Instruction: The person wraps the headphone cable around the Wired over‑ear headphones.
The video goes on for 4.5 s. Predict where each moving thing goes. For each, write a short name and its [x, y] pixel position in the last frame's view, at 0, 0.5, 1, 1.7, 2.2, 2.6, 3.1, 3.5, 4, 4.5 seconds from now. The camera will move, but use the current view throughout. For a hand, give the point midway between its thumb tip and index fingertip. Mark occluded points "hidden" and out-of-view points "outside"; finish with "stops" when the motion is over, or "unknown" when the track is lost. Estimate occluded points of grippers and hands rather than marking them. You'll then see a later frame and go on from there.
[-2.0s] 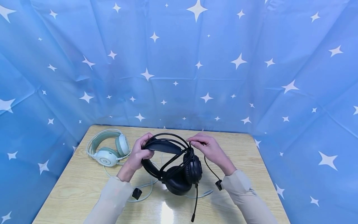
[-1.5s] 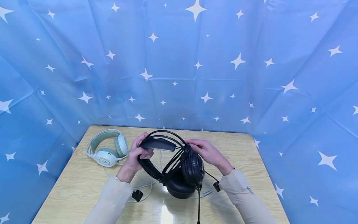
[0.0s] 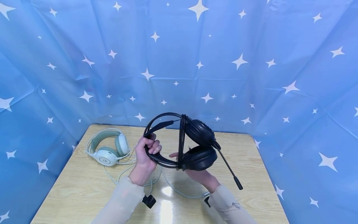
black over-ear headset: [181, 142] [180, 139] [175, 136] [173, 138] [174, 142] [174, 149] [176, 155] [176, 159] [175, 163] [176, 167]
left hand: [154, 141] [153, 140] [153, 138] [157, 138] [160, 140] [164, 142] [166, 144] [163, 145] [159, 148] [161, 148]
right hand: [179, 160] [178, 170] [178, 172] [187, 168] [195, 161] [198, 159] [200, 155] [203, 146] [202, 143] [200, 147]

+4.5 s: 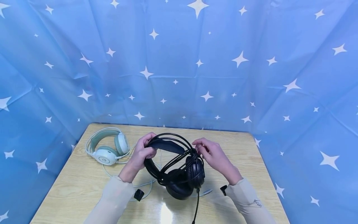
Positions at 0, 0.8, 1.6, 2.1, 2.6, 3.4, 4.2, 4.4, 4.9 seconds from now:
black over-ear headset: [176, 166] [173, 160] [161, 131] [170, 132] [182, 140] [180, 136] [174, 131] [171, 131] [171, 134]
left hand: [160, 148] [157, 145] [141, 136] [144, 136] [155, 139] [153, 138] [150, 135] [149, 134] [153, 136]
right hand: [200, 146] [204, 145] [188, 185] [195, 176] unknown

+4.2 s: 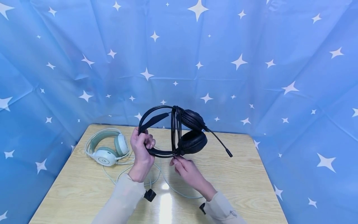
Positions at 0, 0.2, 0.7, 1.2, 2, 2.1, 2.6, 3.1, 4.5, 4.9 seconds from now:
black over-ear headset: [174, 132] [171, 132] [171, 135] [173, 147] [172, 159] [172, 160] [173, 160] [174, 165] [178, 160] [178, 161]
left hand: [150, 135] [150, 134] [153, 136] [158, 140] [160, 146] [160, 146] [159, 147] [160, 147] [168, 141] [170, 139]
right hand: [176, 164] [177, 166] [185, 163] [197, 160] [203, 145] [203, 143] [200, 140] [193, 144] [196, 141] [195, 146]

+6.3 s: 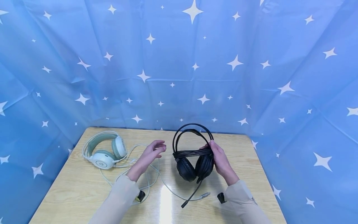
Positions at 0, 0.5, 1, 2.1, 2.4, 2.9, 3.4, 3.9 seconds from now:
black over-ear headset: [194, 153] [210, 151] [217, 156] stops
left hand: [168, 144] [152, 151] [143, 154] [136, 156] [128, 150] [108, 143] [76, 151] unknown
right hand: [213, 144] [229, 145] [234, 150] [234, 150] [242, 149] [243, 147] [250, 155] [251, 157]

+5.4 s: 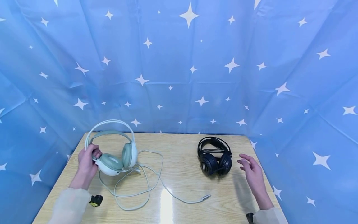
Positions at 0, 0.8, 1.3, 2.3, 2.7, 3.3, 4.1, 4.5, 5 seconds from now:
mint green and white over-ear headset: [112, 150] [142, 150] [160, 155] [168, 161] [171, 165] [171, 167] [170, 168] [164, 164] [155, 162]
left hand: [99, 148] [131, 143] [147, 147] [158, 141] [169, 145] [164, 149] [161, 151] [152, 146] [137, 143]
right hand: [246, 156] [220, 150] [193, 145] [184, 147] [184, 151] [184, 153] [181, 155] [196, 149] [202, 159]

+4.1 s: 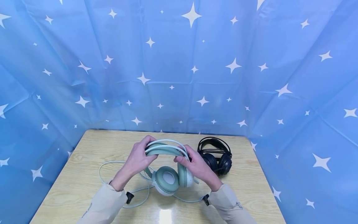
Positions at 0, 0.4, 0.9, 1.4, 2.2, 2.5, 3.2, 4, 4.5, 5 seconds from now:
mint green and white over-ear headset: [169, 167] [164, 163] [155, 161] [146, 154] [147, 146] [152, 145] [158, 152] [158, 160] [159, 167] [156, 170]
left hand: [161, 150] [152, 145] [138, 141] [126, 136] [130, 133] [136, 135] [150, 138] [151, 144] [149, 147] [143, 143]
right hand: [181, 154] [196, 149] [202, 158] [206, 161] [193, 171] [191, 162] [186, 161] [184, 159] [186, 160] [193, 152]

